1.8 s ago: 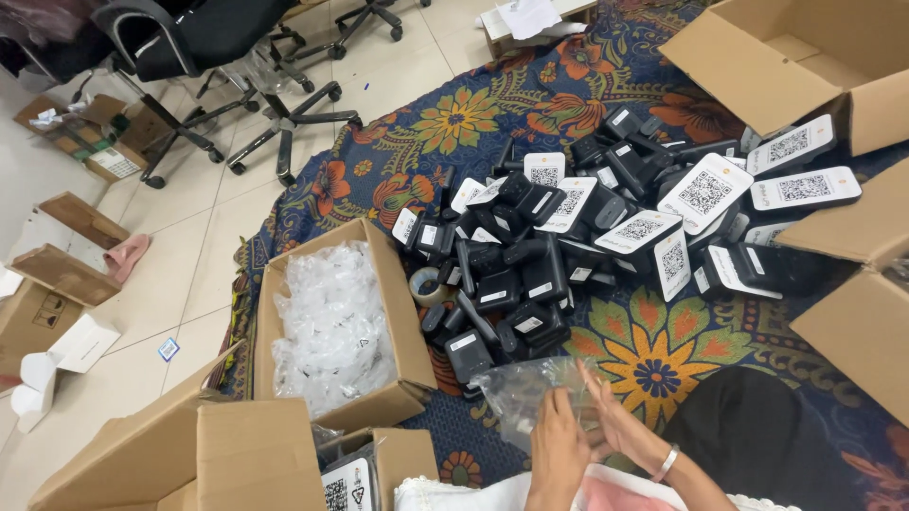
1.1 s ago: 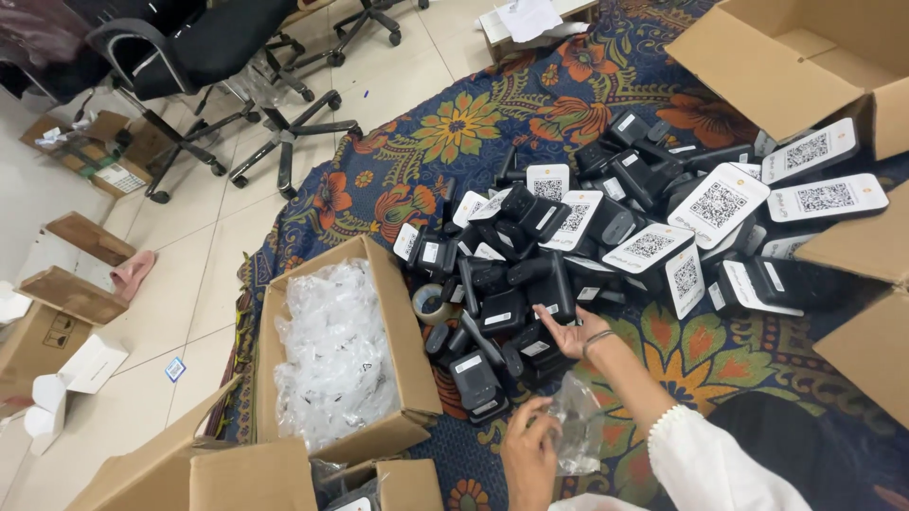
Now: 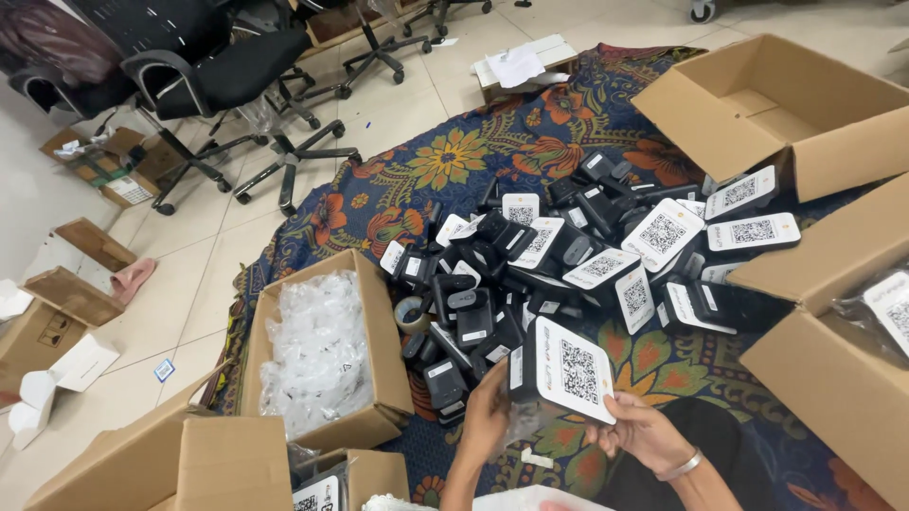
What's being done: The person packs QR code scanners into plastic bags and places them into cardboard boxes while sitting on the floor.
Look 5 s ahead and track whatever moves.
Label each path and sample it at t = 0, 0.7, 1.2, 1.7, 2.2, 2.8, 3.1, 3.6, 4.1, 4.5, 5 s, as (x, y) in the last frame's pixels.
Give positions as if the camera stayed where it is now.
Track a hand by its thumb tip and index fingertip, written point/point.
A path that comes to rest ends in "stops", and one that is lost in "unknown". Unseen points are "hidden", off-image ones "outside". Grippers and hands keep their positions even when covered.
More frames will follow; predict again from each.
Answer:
clear plastic bag: (523, 414) (499, 387) (542, 411) (553, 414) (555, 428) (557, 417) (557, 428) (562, 418) (569, 428) (570, 427) (575, 436)
black and white QR code scanner: (565, 369) (572, 397) (551, 412) (551, 414) (549, 438) (554, 426) (561, 443) (572, 440) stops
left hand: (508, 399)/(512, 359) (508, 406)/(516, 353) (596, 442)/(606, 383) (583, 452)/(580, 391) (532, 401)/(564, 386) (505, 407)/(501, 409) (509, 415)/(508, 412) (524, 411)/(502, 382) (549, 389)/(554, 387) (548, 385)/(532, 374) (566, 424)/(563, 404)
right hand: (608, 396)/(587, 411) (613, 412)/(605, 423) (604, 426)/(603, 430) (577, 419)/(587, 414) (609, 444)/(573, 421) (607, 403)/(610, 390) (601, 386)/(597, 378) (598, 393)/(600, 362) (569, 397)/(561, 380) (564, 391)/(557, 377) (580, 387)/(574, 393)

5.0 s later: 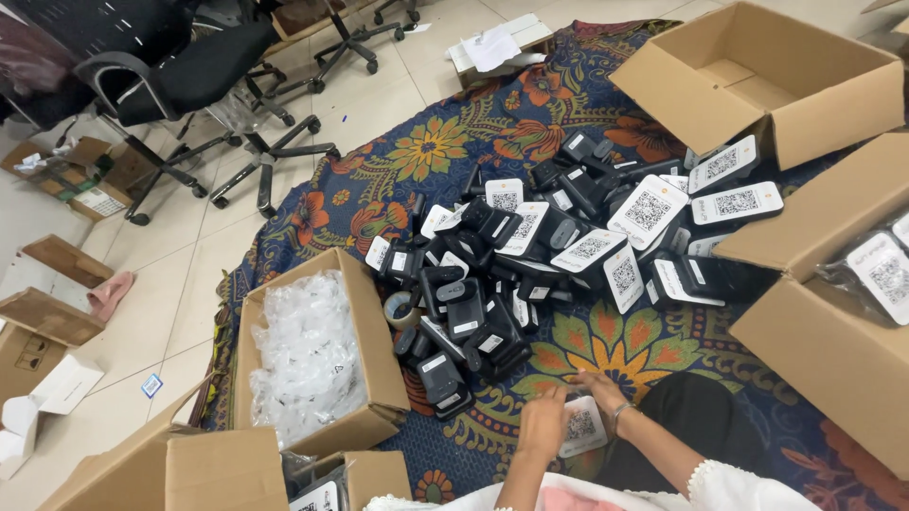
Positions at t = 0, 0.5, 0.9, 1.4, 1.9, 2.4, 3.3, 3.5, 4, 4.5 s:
clear plastic bag: (579, 422) (544, 372) (652, 327) outside (842, 292) (834, 293) (854, 288) hidden hidden hidden
black and white QR code scanner: (579, 426) (542, 367) (653, 328) outside (843, 294) (834, 293) (854, 288) hidden hidden hidden
left hand: (568, 409)/(564, 389) (523, 387)/(520, 384) (626, 375)/(604, 342) (848, 294)/(799, 258) (828, 313)/(774, 293) (828, 304)/(806, 288) (489, 346)/(479, 325) (419, 380)/(405, 363) (387, 405)/(373, 393) (375, 410)/(358, 404)
right hand: (580, 370)/(574, 377) (581, 380)/(588, 389) (645, 335)/(643, 310) outside/(897, 250) (841, 284)/(822, 291) (820, 304)/(826, 290) (528, 357)/(523, 351) (466, 384)/(462, 381) (369, 381)/(360, 370) (364, 391)/(348, 395)

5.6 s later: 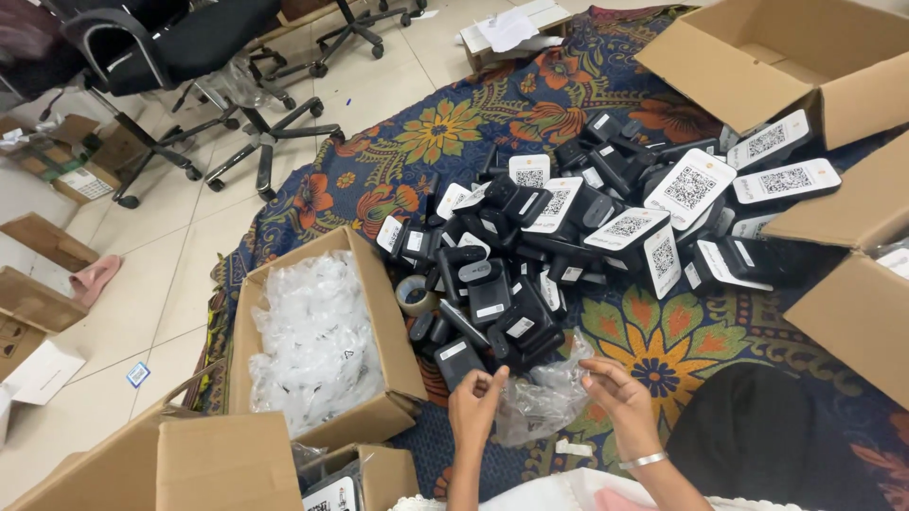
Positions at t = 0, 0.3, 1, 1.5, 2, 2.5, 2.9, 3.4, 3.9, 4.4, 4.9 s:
clear plastic bag: (541, 396) (555, 395) (537, 377) (507, 362) (587, 380) (570, 395) (426, 365) (448, 373) (481, 363) (497, 362) (525, 386)
black and white QR code scanner: (460, 363) (460, 363) (460, 363) (460, 363) (460, 363) (460, 363) (465, 375) (494, 401) (566, 400) (579, 388) (620, 360)
left hand: (508, 373)/(495, 390) (517, 382)/(529, 407) (482, 375)/(477, 350) (451, 376)/(429, 355) (549, 399)/(545, 375) (545, 423)/(560, 396) (391, 399)/(384, 386) (423, 389)/(422, 373) (483, 382)/(480, 370) (492, 390)/(489, 381) (497, 387)/(496, 355)
right hand: (584, 382)/(580, 369) (594, 387)/(591, 368) (604, 384)/(605, 378) (643, 366)/(640, 359) (594, 383)/(584, 385) (583, 376)/(570, 389) (484, 398)/(480, 370) (501, 440)/(498, 411) (587, 444)/(576, 377) (587, 421)/(599, 392) (651, 375)/(638, 369)

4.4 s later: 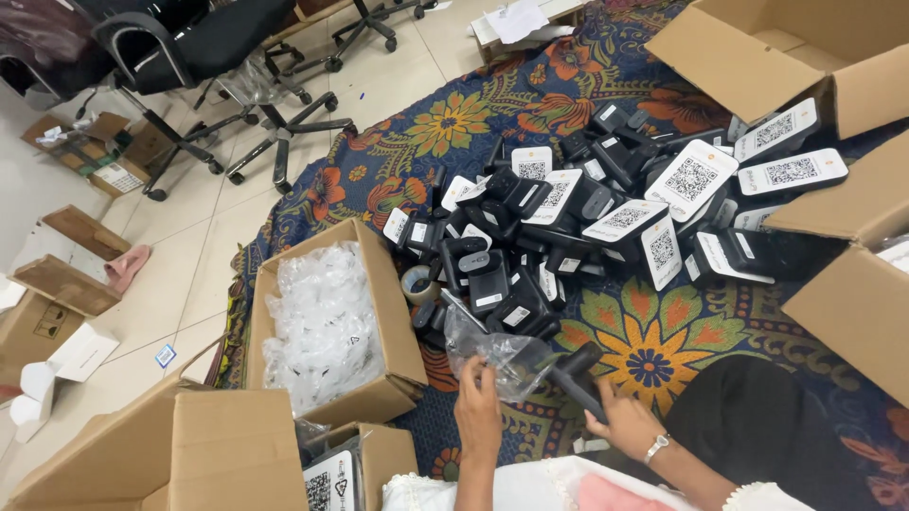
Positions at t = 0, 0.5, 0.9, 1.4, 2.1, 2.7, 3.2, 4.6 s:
clear plastic bag: (497, 353) (529, 379) (575, 396) (550, 368) (579, 389) (570, 405) (567, 388) (565, 418)
black and white QR code scanner: (578, 380) (619, 353) (623, 378) (610, 396) (568, 405) (573, 427) stops
left hand: (492, 381)/(489, 371) (496, 377)/(495, 346) (541, 397)/(559, 331) (553, 405)/(578, 340) (607, 404)/(580, 341) (516, 358)/(519, 346) (524, 377)/(484, 339) (553, 390)/(546, 373)
right hand: (588, 413)/(601, 385) (651, 370)/(640, 363) (659, 363)/(633, 350) (628, 382)/(625, 367) (596, 376)/(587, 365) (619, 379)/(599, 371) (607, 355)/(615, 319) (552, 376)/(543, 366)

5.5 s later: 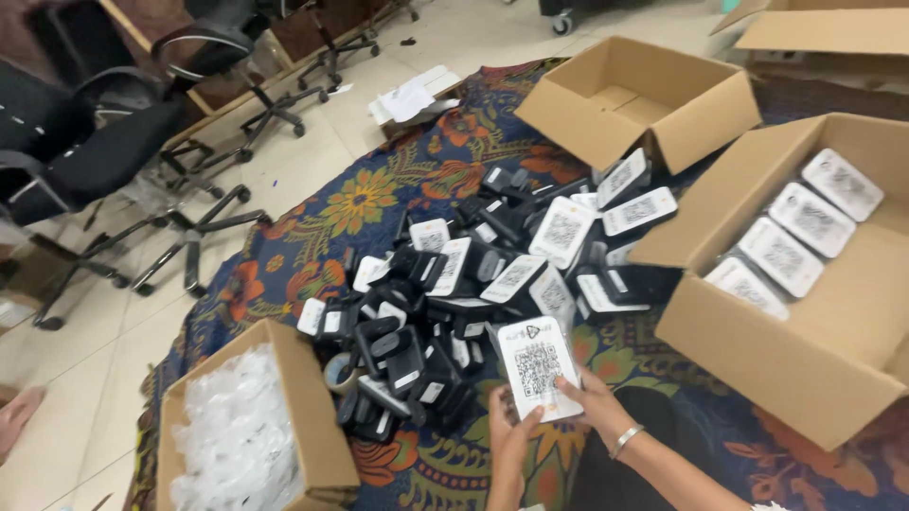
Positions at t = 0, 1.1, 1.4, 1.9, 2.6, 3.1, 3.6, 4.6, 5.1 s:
clear plastic bag: (535, 368) (853, 223) (884, 204) (905, 218) outside outside hidden hidden hidden
black and white QR code scanner: (538, 369) (854, 221) (885, 203) (908, 217) outside outside hidden hidden hidden
clear plastic bag: hidden hidden hidden hidden hidden hidden hidden (250, 380) (296, 377)
left hand: (538, 406)/(514, 384) (848, 264)/(786, 244) (858, 255)/(796, 245) (887, 257)/(826, 236) (761, 282)/(755, 252) (495, 365)/(484, 338) (355, 426)/(343, 420) (321, 464)/(309, 456) (301, 460)/(289, 455)
right hand: (561, 380)/(554, 371) (903, 263)/(898, 227) (908, 279)/(899, 239) outside/(905, 227) (837, 269)/(813, 259) (505, 363)/(493, 353) (364, 443)/(344, 427) (275, 395)/(251, 381) (336, 401)/(330, 373)

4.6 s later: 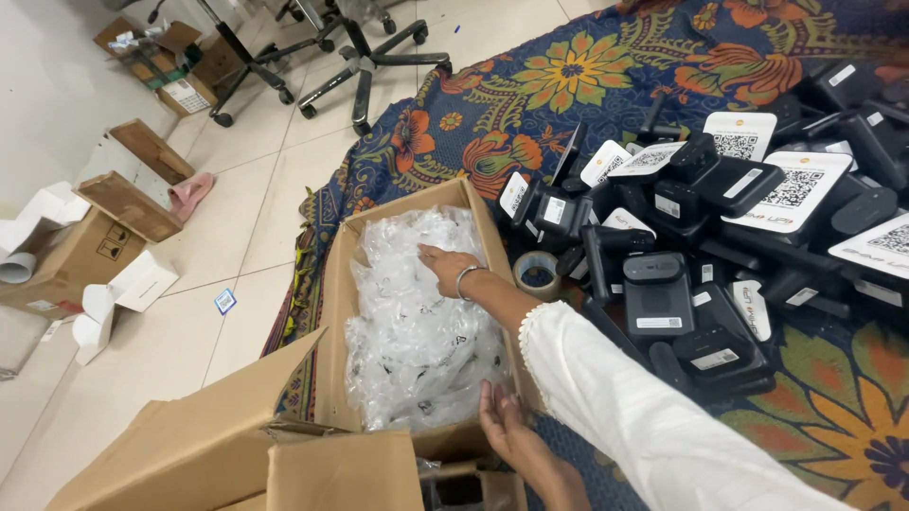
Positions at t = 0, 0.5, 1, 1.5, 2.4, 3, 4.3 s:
clear plastic bag: (423, 260) (546, 300) (736, 455) outside (831, 505) outside (697, 444)
left hand: (507, 404)/(487, 383) (503, 399)/(480, 382) (748, 461)/(699, 412) outside/(776, 505) outside (703, 438)/(694, 447) (657, 450)/(660, 443)
right hand: (446, 288)/(424, 261) (605, 360)/(594, 313) (799, 490)/(775, 471) (764, 496)/(784, 496) (793, 455)/(724, 420) outside/(720, 468) (777, 364)/(749, 367)

